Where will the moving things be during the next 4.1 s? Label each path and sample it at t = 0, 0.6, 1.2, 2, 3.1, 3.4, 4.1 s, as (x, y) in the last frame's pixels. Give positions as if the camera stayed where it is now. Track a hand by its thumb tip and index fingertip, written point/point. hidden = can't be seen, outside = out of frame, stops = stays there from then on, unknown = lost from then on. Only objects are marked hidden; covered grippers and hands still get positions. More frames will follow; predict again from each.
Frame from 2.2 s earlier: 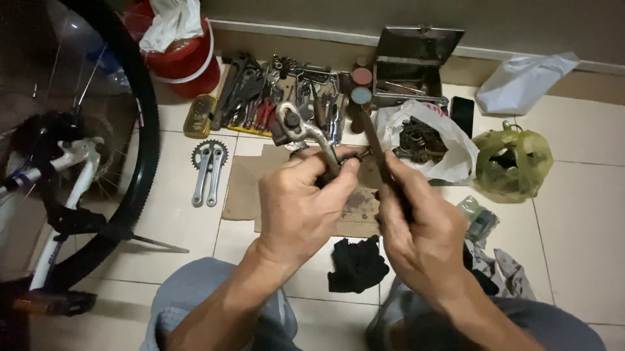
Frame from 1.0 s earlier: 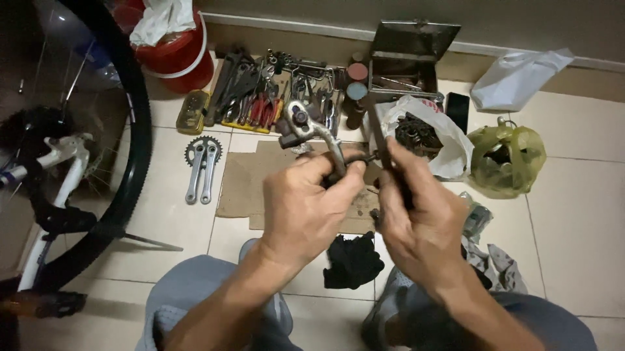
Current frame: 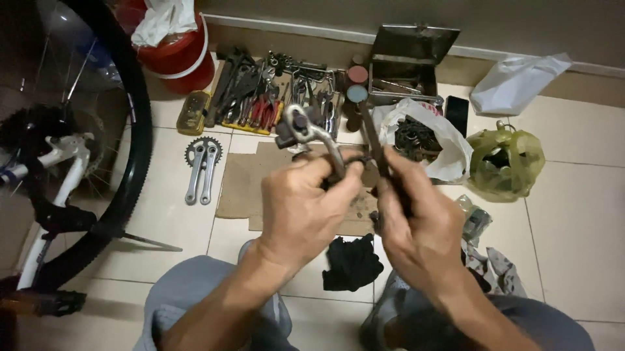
silver bicycle brake caliper: (328, 144) (327, 144) (310, 155) (310, 156) (316, 147) (323, 148) (326, 151)
flat metal file: (384, 168) (405, 144) (386, 166) (378, 168) (392, 171) (382, 174) (382, 168)
left hand: (358, 167)/(359, 156) (360, 170)/(359, 152) (350, 150)/(349, 140) (347, 152)/(349, 148) (352, 155)/(348, 146) (357, 162)/(350, 160) (359, 163)/(347, 178)
right hand: (387, 184)/(383, 151) (406, 165)/(408, 125) (389, 186)/(388, 148) (381, 188)/(382, 155) (394, 189)/(395, 155) (385, 191)/(383, 157) (384, 186)/(383, 150)

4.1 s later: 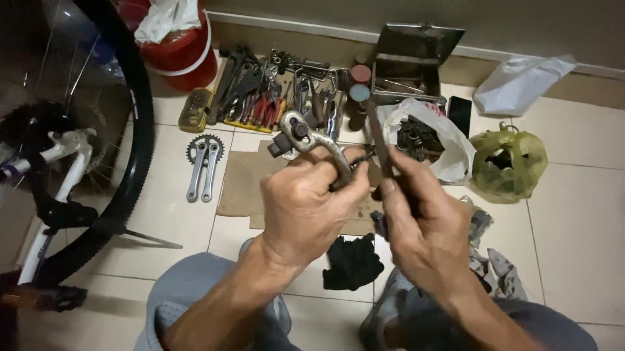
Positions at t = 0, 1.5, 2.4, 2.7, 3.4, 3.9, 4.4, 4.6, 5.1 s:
silver bicycle brake caliper: (331, 150) (333, 151) (332, 150) (323, 156) (327, 161) (326, 160) (321, 159) (323, 159) (338, 173)
flat metal file: (387, 168) (388, 167) (395, 166) (400, 168) (392, 165) (390, 165) (391, 169) (401, 165) (391, 171)
left hand: (364, 162)/(352, 177) (364, 163)/(352, 175) (367, 165)/(364, 157) (363, 157)/(360, 148) (369, 157)/(367, 150) (368, 155)/(367, 152) (363, 149)/(361, 150) stops
right hand: (388, 186)/(388, 150) (391, 184)/(391, 149) (395, 180)/(397, 144) (399, 184)/(404, 142) (391, 179)/(397, 146) (391, 182)/(394, 151) (393, 186)/(391, 154) (401, 185)/(403, 146) (391, 189)/(390, 150)

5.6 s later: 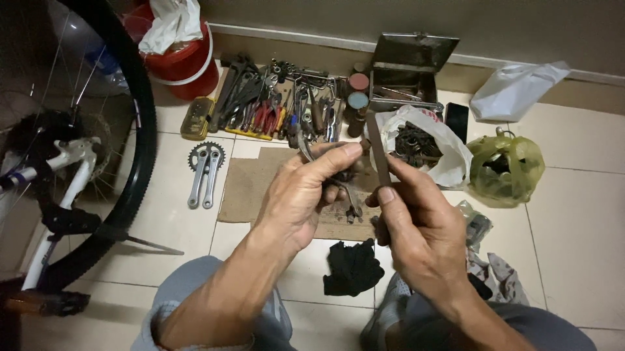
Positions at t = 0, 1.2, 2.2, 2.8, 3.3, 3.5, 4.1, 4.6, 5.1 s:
silver bicycle brake caliper: (335, 176) (317, 153) (309, 155) (318, 164) (325, 162) (323, 159) (329, 180) (337, 206) (326, 171)
flat metal file: (384, 177) (384, 181) (390, 173) (391, 180) (393, 185) (400, 183) (395, 184) (397, 189) (395, 184)
left hand: (357, 152)/(353, 152) (358, 165)/(356, 153) (361, 164)/(361, 152) (365, 169)/(368, 158) (372, 182)/(360, 183) (368, 176)/(363, 171) (353, 224)/(371, 184) (368, 183)/(367, 179) (370, 177)/(355, 201)
right hand: (385, 195)/(386, 159) (386, 200)/(385, 165) (393, 184)/(382, 153) (396, 189)/(376, 161) (395, 193)/(375, 164) (404, 189)/(377, 168) (399, 189)/(378, 164) (400, 199)/(382, 171) (397, 190)/(377, 171)

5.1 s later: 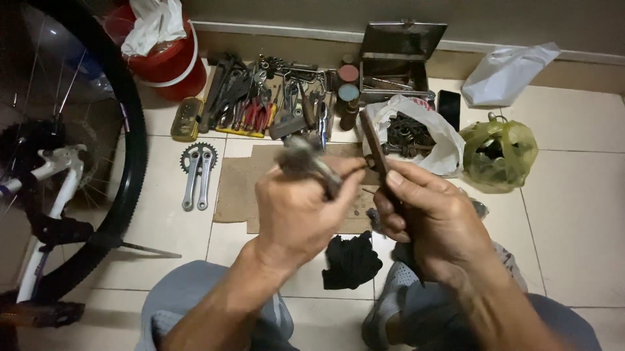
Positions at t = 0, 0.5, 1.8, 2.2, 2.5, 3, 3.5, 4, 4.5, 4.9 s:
silver bicycle brake caliper: (312, 166) (316, 177) (337, 205) (339, 208) (336, 208) (327, 193) (289, 163) (279, 167) (284, 174) (305, 174)
flat metal file: (385, 175) (386, 177) (378, 170) (381, 172) (384, 169) (382, 167) (381, 168) (386, 164) (372, 170) (377, 176)
left hand: (358, 170)/(344, 195) (356, 162)/(359, 149) (341, 168)/(349, 164) (343, 170)/(353, 163) (342, 169)/(349, 165) (353, 171)/(356, 159) (354, 166)/(358, 147) (357, 162)/(357, 152) (357, 161)/(357, 154) (353, 169)/(365, 158)
right hand: (386, 182)/(366, 163) (391, 188)/(376, 167) (388, 182)/(380, 160) (389, 181)/(384, 158) (396, 182)/(390, 158) (393, 180)/(384, 157) (387, 177)/(379, 156) (395, 173)/(385, 152) (378, 183)/(369, 159) (380, 177)/(361, 159)

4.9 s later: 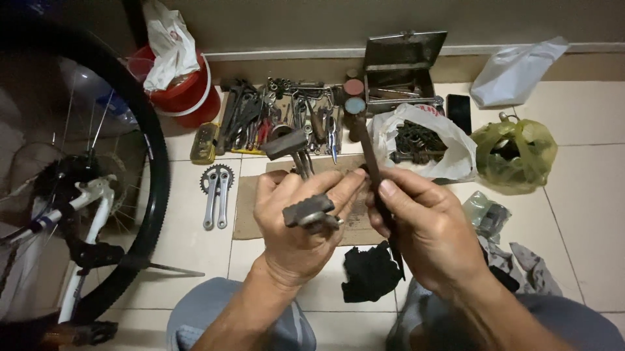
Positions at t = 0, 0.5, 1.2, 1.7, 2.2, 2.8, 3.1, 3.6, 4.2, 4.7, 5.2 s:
silver bicycle brake caliper: (308, 190) (303, 174) (316, 177) (347, 193) (333, 187) (335, 193) (336, 197) (336, 198) (326, 195) (319, 203) (323, 207)
flat metal file: (378, 187) (380, 189) (391, 183) (387, 188) (377, 192) (375, 194) (375, 193) (370, 195) (392, 191) (377, 191) (411, 176)
left hand: (352, 182)/(363, 172) (358, 186)/(352, 177) (350, 191)/(353, 181) (365, 201)/(350, 197) (351, 194)/(329, 210) (347, 194)/(333, 215) (348, 195)/(336, 211) (349, 197)/(343, 213) (338, 196)/(322, 224) (337, 197)/(350, 218) (341, 205)/(320, 240)
right hand: (380, 188)/(362, 172) (382, 196)/(369, 175) (395, 182)/(384, 162) (391, 192)/(380, 170) (383, 203)/(370, 181) (381, 203)/(371, 178) (383, 202)/(377, 178) (382, 205)/(374, 184) (395, 201)/(391, 174) (396, 198)/(383, 184) (415, 187)/(408, 162)

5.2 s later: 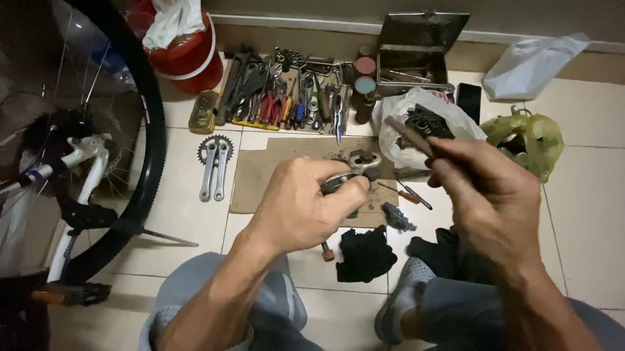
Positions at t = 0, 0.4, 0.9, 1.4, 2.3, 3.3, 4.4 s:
silver bicycle brake caliper: (342, 180) (349, 184) (358, 187) (367, 179) (375, 206) (363, 171) (364, 179)
flat metal file: (435, 156) (386, 177) (384, 173) (410, 179) (415, 175) (410, 185) (388, 196)
left hand: (361, 180)/(336, 214) (367, 181)/(354, 192) (375, 179)/(354, 193) (377, 183)/(360, 189) (383, 181)/(394, 157) (361, 155)/(364, 139) (371, 160)/(368, 145)
right hand: (438, 168)/(433, 141) (394, 191)/(392, 173) (389, 184)/(388, 163) (392, 174)/(385, 159) (396, 188)/(393, 153) (413, 199)/(420, 165) (386, 202)/(393, 186)

